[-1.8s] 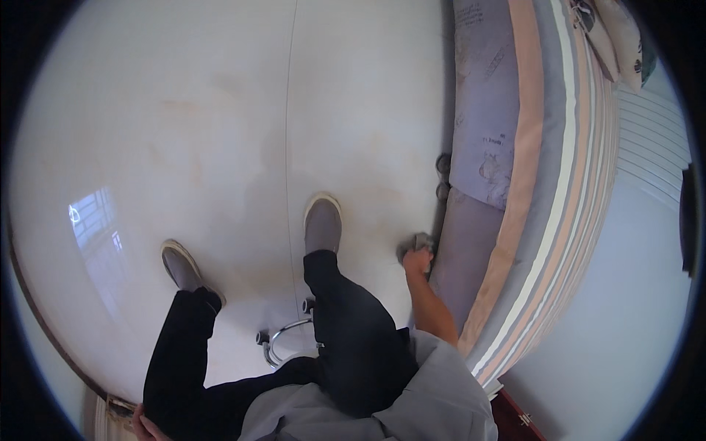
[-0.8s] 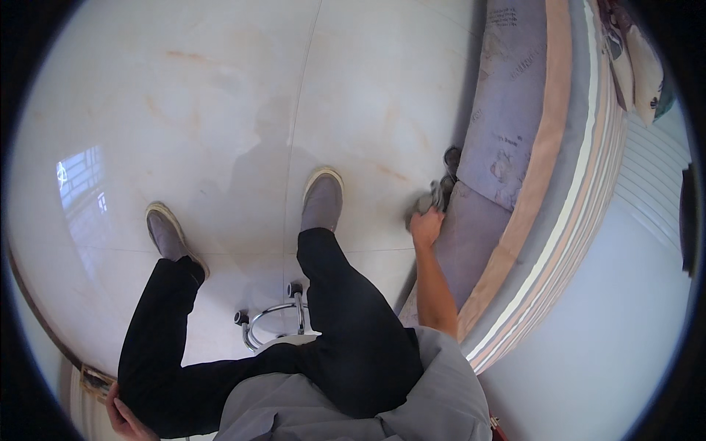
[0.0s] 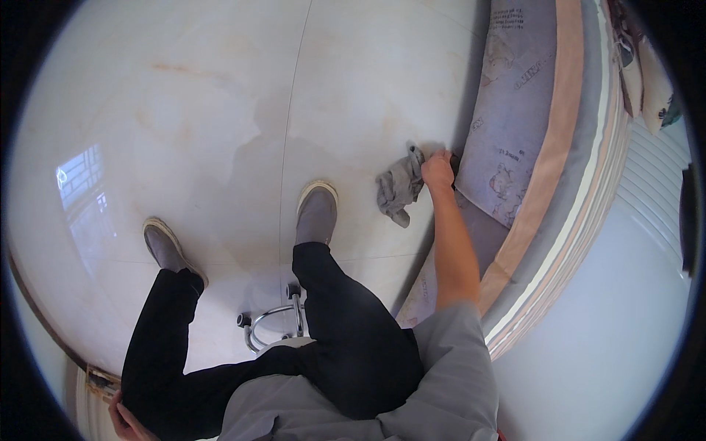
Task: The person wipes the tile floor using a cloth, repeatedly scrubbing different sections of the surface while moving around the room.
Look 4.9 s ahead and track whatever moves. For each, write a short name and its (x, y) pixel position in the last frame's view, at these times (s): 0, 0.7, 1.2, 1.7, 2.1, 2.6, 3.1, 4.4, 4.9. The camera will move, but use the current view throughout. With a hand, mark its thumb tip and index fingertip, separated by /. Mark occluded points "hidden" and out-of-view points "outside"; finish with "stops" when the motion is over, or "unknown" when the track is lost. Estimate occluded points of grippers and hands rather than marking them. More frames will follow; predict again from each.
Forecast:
gray cleaning cloth: (399, 185) (399, 185) (399, 185) (399, 185) (399, 185) (399, 185) (399, 185) (407, 234) (418, 136)
left hand: (117, 403)/(121, 395) (117, 403)/(122, 397) (116, 407)/(116, 397) (114, 411)/(114, 401) (112, 407)/(114, 399) (114, 407)/(119, 405) (120, 405)/(124, 401) (134, 407)/(132, 400) (134, 406)/(133, 399)
right hand: (429, 158)/(440, 156) (422, 157)/(440, 144) (448, 149)/(447, 153) (445, 154)/(449, 154) (445, 157)/(450, 153) (422, 161)/(424, 164) (422, 221)/(427, 223) (405, 228)/(418, 228) (391, 151)/(403, 135)

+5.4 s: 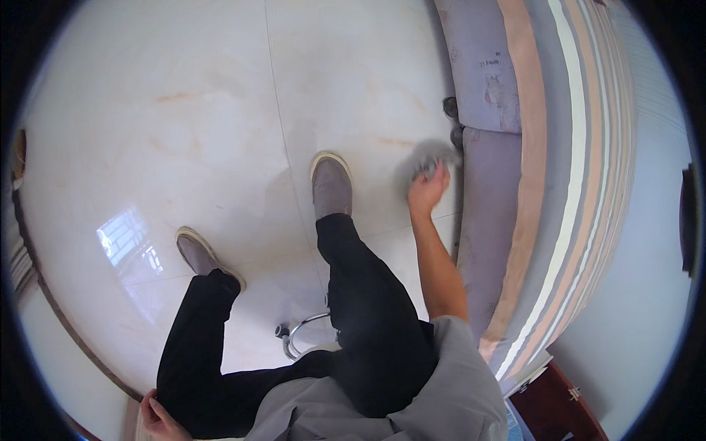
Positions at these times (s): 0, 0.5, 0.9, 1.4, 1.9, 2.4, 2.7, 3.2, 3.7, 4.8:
gray cleaning cloth: (428, 163) (434, 201) (396, 124) (441, 252) (418, 235) (420, 273) hidden hidden hidden (142, 201)
left hand: (145, 395)/(151, 389) (150, 399)/(153, 394) (154, 387)/(158, 381) (157, 385)/(162, 379) (182, 404)/(188, 395) (210, 388)/(204, 378) (224, 395)/(211, 388) (214, 394)/(207, 387) (218, 420)/(208, 414) (205, 415)/(190, 397)
right hand: (428, 177)/(445, 162) (421, 203)/(431, 203) (384, 153)/(398, 134) (441, 242)/(448, 245) (410, 239)/(420, 231) (401, 260)/(411, 256) (391, 250)/(397, 244) (392, 259)/(399, 252) (391, 258)/(398, 253) (154, 177)/(149, 169)

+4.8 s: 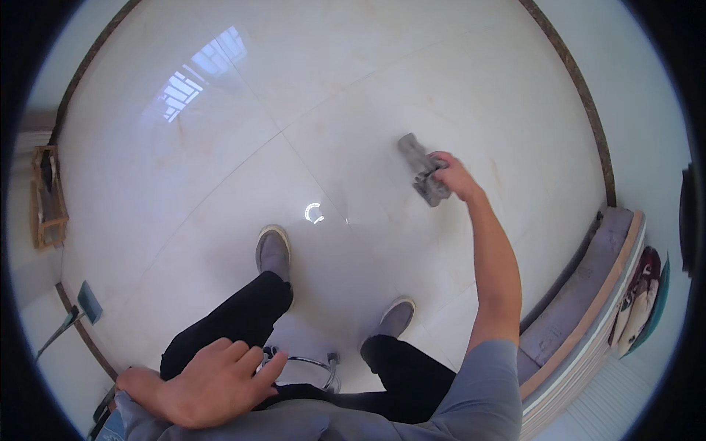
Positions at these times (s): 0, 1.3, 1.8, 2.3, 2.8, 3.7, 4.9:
gray cleaning cloth: (425, 171) (276, 114) (423, 219) (366, 164) (446, 124) (394, 216) (465, 282)
left hand: (271, 393)/(280, 361) (284, 378)/(303, 351) (278, 392)/(294, 358) (291, 387)/(308, 351) (279, 367)/(298, 323) (287, 369)/(300, 337) (292, 373)/(311, 343)
right hand: (441, 177)/(434, 159) (271, 140)/(273, 115) (423, 231)/(437, 217) (355, 188)/(362, 165) (451, 137)/(458, 133) (383, 220)/(393, 206) (447, 291)/(463, 280)

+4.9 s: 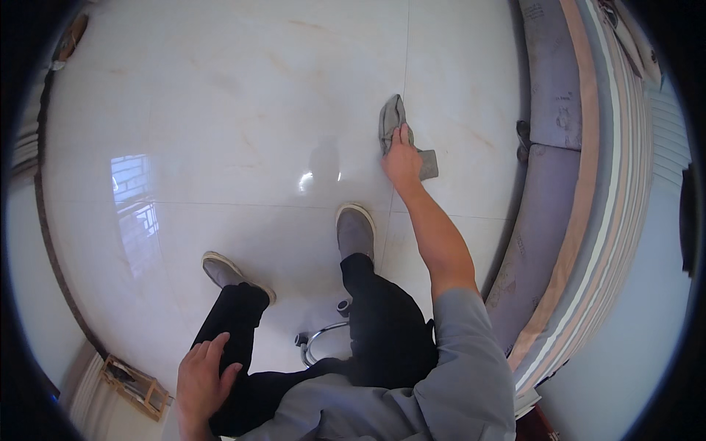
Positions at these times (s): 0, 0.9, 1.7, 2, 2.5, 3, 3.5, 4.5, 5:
gray cleaning cloth: (399, 135) (388, 152) (388, 144) (359, 160) (360, 141) (353, 190) (348, 187) (361, 184) (376, 182)
left hand: (234, 369)/(223, 339) (228, 368)/(213, 339) (231, 374)/(218, 344) (232, 375)/(217, 344) (234, 376)/(220, 345) (236, 385)/(221, 350) (241, 388)/(222, 351) (248, 398)/(230, 359) (251, 399)/(235, 364)
right hand: (391, 160)/(396, 134) (385, 167)/(392, 144) (380, 163)/(389, 135) (355, 172)/(359, 146) (352, 165)/(357, 143) (357, 200)/(339, 188) (348, 194)/(328, 181) (362, 191)/(341, 180) (383, 187)/(357, 180)

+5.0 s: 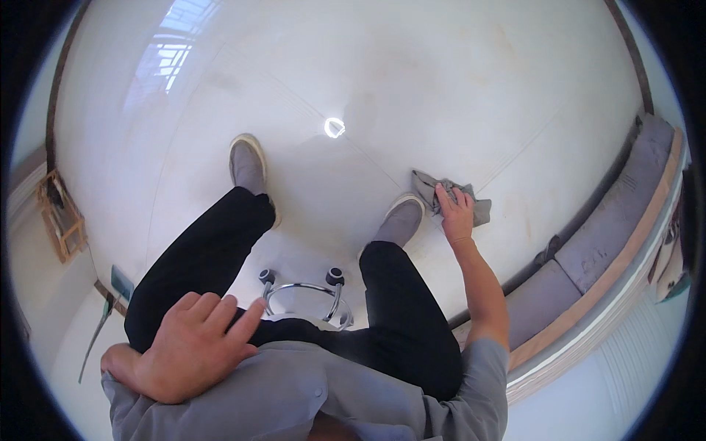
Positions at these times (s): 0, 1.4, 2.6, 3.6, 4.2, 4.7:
gray cleaning cloth: (448, 197) (232, 58) (358, 23) (495, 192) (264, 14) (508, 174)
left hand: (246, 349)/(255, 304) (216, 341)/(240, 317) (227, 343)/(253, 327) (234, 351)/(247, 325) (226, 334)/(236, 285) (224, 329)/(240, 283)
right hand: (448, 205)/(437, 184) (230, 76)/(231, 57) (336, 44)/(352, 26) (495, 191)/(503, 187) (260, 28)/(274, 12) (488, 183)/(501, 178)

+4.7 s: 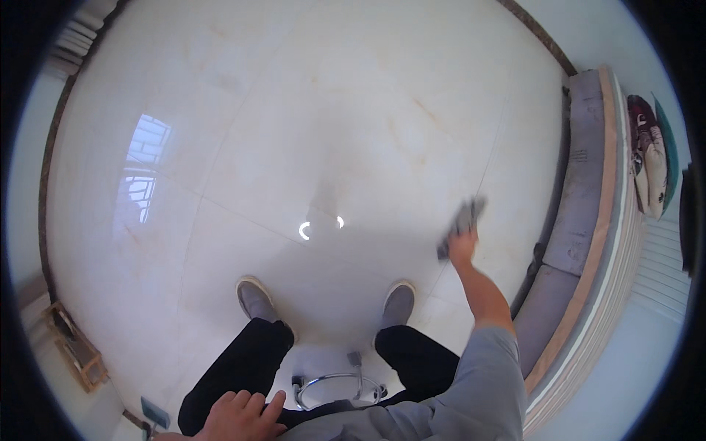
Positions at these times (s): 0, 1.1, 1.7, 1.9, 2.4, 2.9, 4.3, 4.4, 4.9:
gray cleaning cloth: (462, 224) (478, 319) (463, 234) (484, 310) (466, 245) (485, 210) (449, 354) (449, 362) (441, 226)
left hand: (276, 430)/(278, 394) (251, 385)/(242, 356) (264, 338)/(248, 332) (270, 331)/(259, 331) (255, 316)/(228, 312) (245, 319)/(225, 315) (254, 335)/(239, 323) stops
right hand: (449, 240)/(459, 230) (472, 318)/(481, 315) (460, 243)/(464, 236) (483, 316)/(487, 314) (456, 262)/(465, 245) (478, 213)/(489, 206) (450, 352)/(454, 356) (448, 361)/(452, 364) (424, 245)/(431, 228)

